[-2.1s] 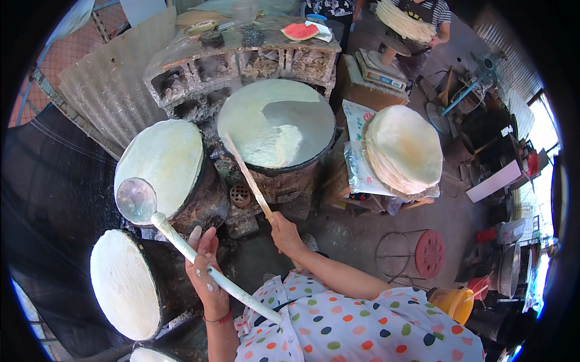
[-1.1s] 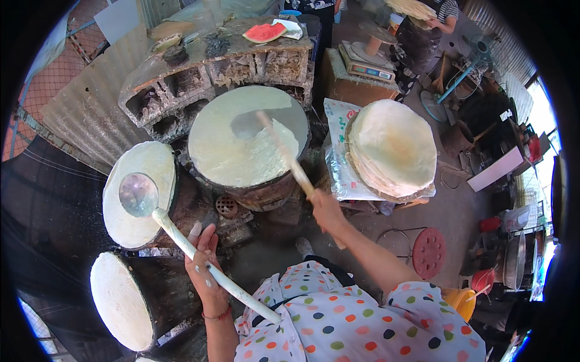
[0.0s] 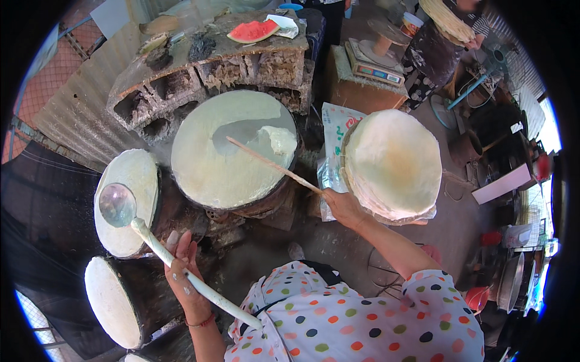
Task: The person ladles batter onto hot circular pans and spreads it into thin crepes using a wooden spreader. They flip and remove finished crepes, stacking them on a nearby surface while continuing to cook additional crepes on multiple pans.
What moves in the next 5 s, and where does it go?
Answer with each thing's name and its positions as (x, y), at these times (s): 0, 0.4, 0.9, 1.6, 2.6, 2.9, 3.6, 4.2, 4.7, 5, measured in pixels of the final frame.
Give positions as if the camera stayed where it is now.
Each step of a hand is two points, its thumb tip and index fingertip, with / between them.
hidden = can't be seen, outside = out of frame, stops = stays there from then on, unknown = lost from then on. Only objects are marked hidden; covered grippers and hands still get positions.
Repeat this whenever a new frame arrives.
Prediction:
metal ladle with white handle: (167, 256) (163, 262) (168, 253) (167, 263) (189, 191) (226, 197) (185, 246) (157, 295) outside outside
flat wooden spreader stick: (285, 172) (280, 108) (283, 148) (252, 165) (251, 178) (258, 196) (270, 143) (244, 199) (130, 211) (88, 193)
left hand: (180, 260)/(174, 236) (178, 262)/(170, 241) (180, 256)/(175, 234) (177, 266)/(172, 242) (196, 183)/(190, 177) (229, 193)/(212, 180) (175, 235)/(180, 243) (142, 284)/(141, 282) outside outside
right hand: (325, 194)/(325, 195) (306, 124)/(306, 127) (296, 168)/(294, 155) (262, 190)/(260, 177) (289, 199)/(282, 187) (269, 217)/(266, 204) (285, 166)/(281, 150) (273, 243)/(265, 226) (152, 247)/(151, 247) (124, 215)/(121, 213)

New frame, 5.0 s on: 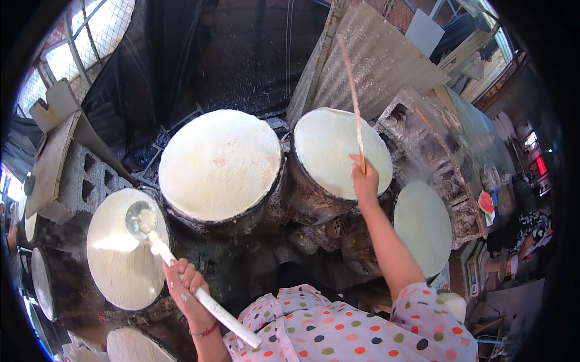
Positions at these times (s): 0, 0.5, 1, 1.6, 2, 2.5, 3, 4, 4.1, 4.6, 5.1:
metal ladle with white handle: (179, 273) (166, 245) (179, 232) (171, 275) (169, 271) (159, 279) (169, 244) (281, 357) (300, 354) outside outside
flat wooden spreader stick: (357, 115) (312, 91) (297, 82) (212, 96) (214, 90) (234, 60) (390, 77) (488, 328) (443, 347) (426, 351) (459, 349)
thin round crepe: (220, 166) (220, 166) (220, 166) (221, 162) (221, 160) (216, 145) (330, 140) (495, 354) (466, 361) (453, 344) (449, 339)
left hand: (169, 262)/(175, 268) (158, 243)/(168, 248) (165, 223)/(175, 230) (155, 270)/(167, 275) (153, 268)/(162, 269) (149, 276)/(152, 274) (163, 238)/(169, 239) (277, 348)/outside (298, 345)/outside (351, 359)/outside outside
right hand: (354, 166)/(351, 160) (340, 116)/(335, 110) (322, 111)/(321, 109) (242, 117)/(246, 117) (243, 113)/(246, 115) (253, 97)/(256, 100) (385, 130)/(385, 136) outside outside outside (446, 354)/(439, 352)

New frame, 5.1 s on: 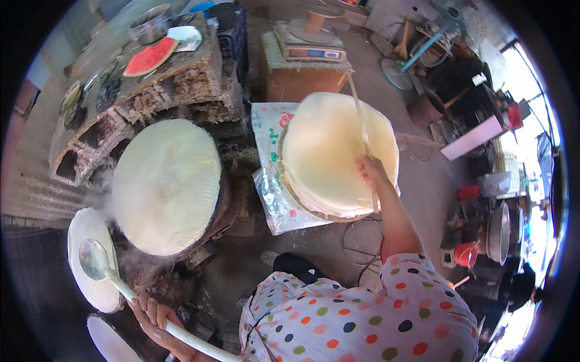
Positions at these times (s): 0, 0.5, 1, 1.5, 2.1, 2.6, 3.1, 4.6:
metal ladle with white handle: (140, 305) (152, 317) outside (379, 357) (382, 321) (388, 348) outside (147, 270)
flat wooden spreader stick: (365, 138) (373, 121) (158, 298) outside (351, 352) outside outside (150, 245)
left hand: (131, 302)/(140, 313) (146, 319)/(158, 326) outside outside (381, 327)/(383, 327) (395, 352)/(391, 351) outside (142, 266)/(134, 267)
right hand: (360, 157)/(358, 162) (364, 141)/(363, 144) (187, 297)/(180, 297) outside (333, 357)/(335, 354) outside outside (172, 243)/(165, 241)

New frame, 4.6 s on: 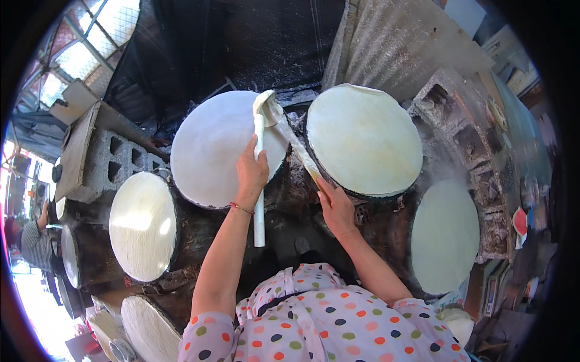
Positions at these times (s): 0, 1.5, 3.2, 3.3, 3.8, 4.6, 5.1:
metal ladle with white handle: (259, 163) (196, 163) (166, 200) (167, 201) (178, 228) (184, 236) (185, 239)
flat wooden spreader stick: (303, 155) (248, 153) (232, 121) (227, 128) (223, 153) (219, 151) (229, 168)
left hand: (261, 153)/(253, 136) (197, 167)/(191, 152) (165, 200)/(162, 194) (166, 202)/(162, 196) (179, 227)/(169, 224) (184, 237)/(174, 235) (187, 239)/(174, 237)
right hand: (320, 195)/(319, 181) (250, 170)/(253, 160) (259, 136)/(255, 129) (256, 143)/(252, 136) (253, 152)/(245, 148) (251, 147)/(242, 146) (267, 159)/(255, 157)

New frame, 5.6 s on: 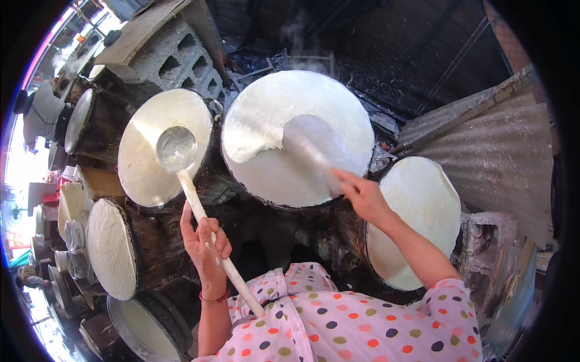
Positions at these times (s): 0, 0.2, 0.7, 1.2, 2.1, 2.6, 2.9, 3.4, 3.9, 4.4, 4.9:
metal ladle with white handle: (201, 217) (199, 204) (130, 224) (119, 228) (140, 234) (157, 234) (165, 232) (176, 231) (169, 230) (178, 225) (167, 228)
flat wooden spreader stick: (321, 162) (298, 168) (219, 147) (246, 203) (260, 217) (283, 225) (328, 227) (339, 204) (370, 147) (347, 186) (342, 194)
left hand: (203, 219)/(191, 201) (199, 210)/(189, 189) (132, 229)/(129, 208) (117, 234)/(117, 213) (137, 241)/(138, 214) (154, 241)/(154, 213) (163, 240)/(162, 210) (172, 240)/(171, 210) (166, 237)/(165, 211) (175, 233)/(175, 204) (165, 237)/(166, 209)
right hand: (339, 185)/(332, 170) (336, 204)/(331, 188) (220, 168)/(224, 161) (236, 220)/(232, 213) (264, 244)/(265, 242) (292, 256)/(292, 254) (322, 248)/(318, 250) (338, 234)/(336, 237) (369, 174)/(367, 173) (334, 211)/(343, 200) (326, 211)/(336, 199)

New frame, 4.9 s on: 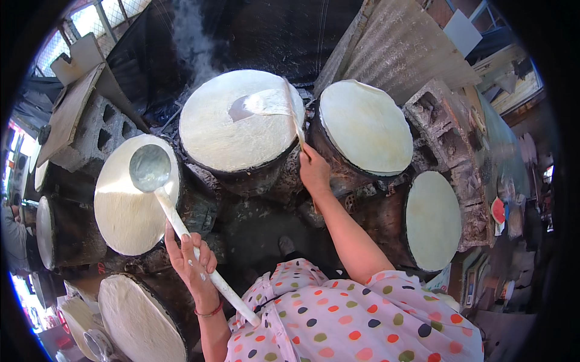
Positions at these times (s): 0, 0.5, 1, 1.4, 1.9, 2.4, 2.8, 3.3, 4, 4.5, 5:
metal ladle with white handle: (181, 231) (182, 235) (185, 220) (224, 160) (228, 174) (189, 233) (155, 285) (140, 347) (138, 341) (126, 290) (155, 248)
flat wooden spreader stick: (299, 133) (271, 145) (292, 131) (300, 148) (275, 130) (312, 148) (198, 202) (140, 227) (226, 252) (343, 177) (318, 145)
left hand: (184, 235)/(171, 218) (182, 238)/(169, 222) (186, 218)/(171, 203) (216, 148)/(209, 140) (212, 147)/(217, 153) (169, 213)/(177, 223) (138, 277)/(145, 283) (128, 346)/(135, 348) (116, 337)/(124, 342) (111, 279)/(115, 283) (141, 237)/(147, 245)
right hand: (297, 151)/(298, 141) (283, 163)/(282, 152) (292, 141)/(291, 131) (311, 166)/(306, 155) (286, 165)/(284, 152) (303, 162)/(302, 153) (223, 225)/(214, 213) (163, 236)/(156, 228) (266, 270)/(254, 259) (327, 266)/(326, 247) (338, 180)/(342, 171)

